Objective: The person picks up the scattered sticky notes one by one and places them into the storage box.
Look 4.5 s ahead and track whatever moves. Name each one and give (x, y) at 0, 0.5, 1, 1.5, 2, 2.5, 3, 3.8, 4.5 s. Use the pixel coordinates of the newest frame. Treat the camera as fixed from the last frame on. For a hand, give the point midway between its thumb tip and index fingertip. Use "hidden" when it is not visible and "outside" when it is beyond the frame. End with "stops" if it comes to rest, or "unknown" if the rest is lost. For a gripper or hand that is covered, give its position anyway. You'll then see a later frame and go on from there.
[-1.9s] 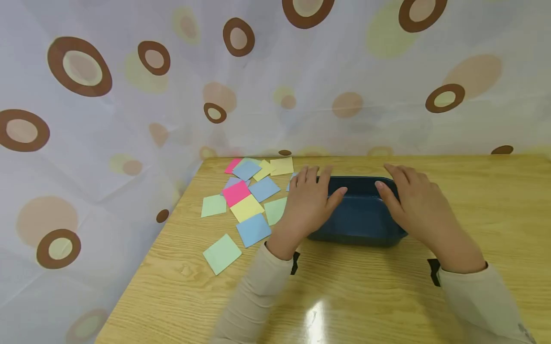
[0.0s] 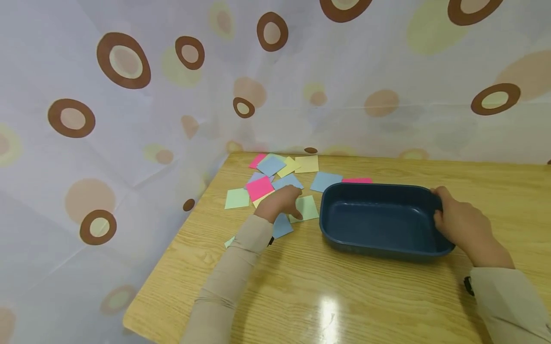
light green sticky note: (306, 208) (309, 206) (319, 201) (373, 182) (463, 220) (453, 235) (456, 237) (457, 237) (448, 238)
left hand: (308, 205) (306, 207) (304, 205) (329, 178) (395, 204) (406, 223) (415, 230) (420, 232) (420, 231)

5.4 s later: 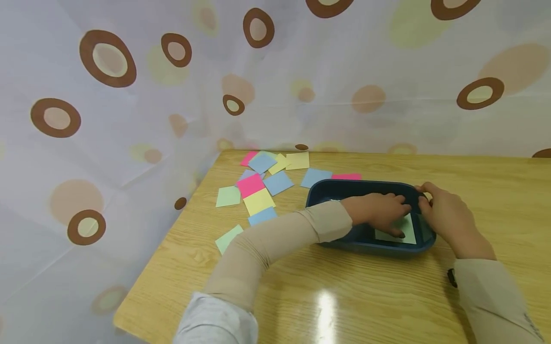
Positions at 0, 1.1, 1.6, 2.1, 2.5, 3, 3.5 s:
blue sticky note: (263, 218) (263, 218) (263, 218) (271, 221) (273, 220) stops
left hand: (406, 224) (280, 186) (275, 217) (276, 220) (276, 220) (279, 218) (279, 214)

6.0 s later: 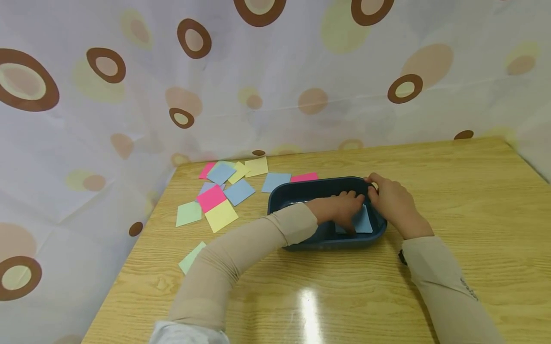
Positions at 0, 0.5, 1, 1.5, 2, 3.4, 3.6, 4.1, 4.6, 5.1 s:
left hand: (363, 215) (364, 215) (364, 215) (363, 213) (343, 192) (283, 181) (281, 181) (281, 183) (288, 180) (287, 176)

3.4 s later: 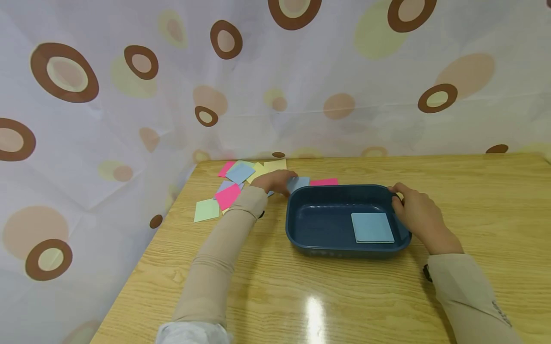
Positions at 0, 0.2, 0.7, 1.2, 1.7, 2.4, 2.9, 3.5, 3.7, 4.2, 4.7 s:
blue sticky note: (299, 183) (298, 183) (295, 183) (298, 183) (298, 182) (294, 174) (338, 169) (372, 225) (378, 229) (381, 232) (382, 232)
left hand: (301, 184) (300, 185) (299, 186) (306, 184) (306, 180) (302, 173) (342, 170) (383, 218) (387, 224) stops

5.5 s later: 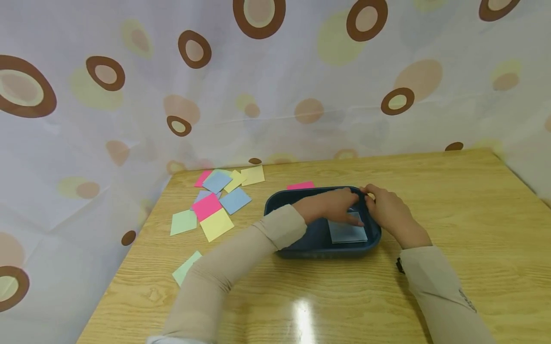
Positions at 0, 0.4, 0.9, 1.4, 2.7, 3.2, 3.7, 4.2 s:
bright pink sticky note: (300, 186) (300, 186) (303, 187) (291, 186) (278, 180) (302, 169) (339, 205) (350, 225)
left hand: (362, 211) (311, 173) (301, 188) (296, 192) (282, 181) (303, 171) (337, 207) (348, 222)

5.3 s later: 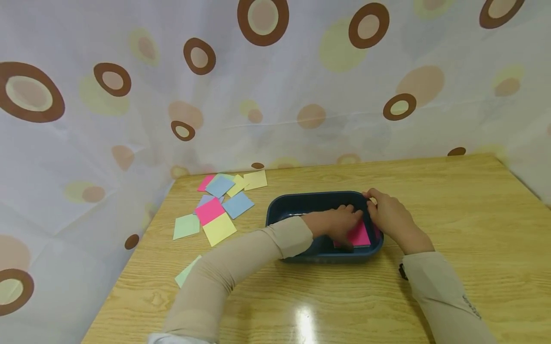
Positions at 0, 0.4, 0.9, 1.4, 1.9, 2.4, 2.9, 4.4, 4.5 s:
bright pink sticky note: (359, 234) (360, 237) (354, 233) (348, 232) stops
left hand: (361, 228) (362, 230) (356, 225) (295, 186) (229, 201) (227, 223) (227, 223) (230, 221) (231, 221)

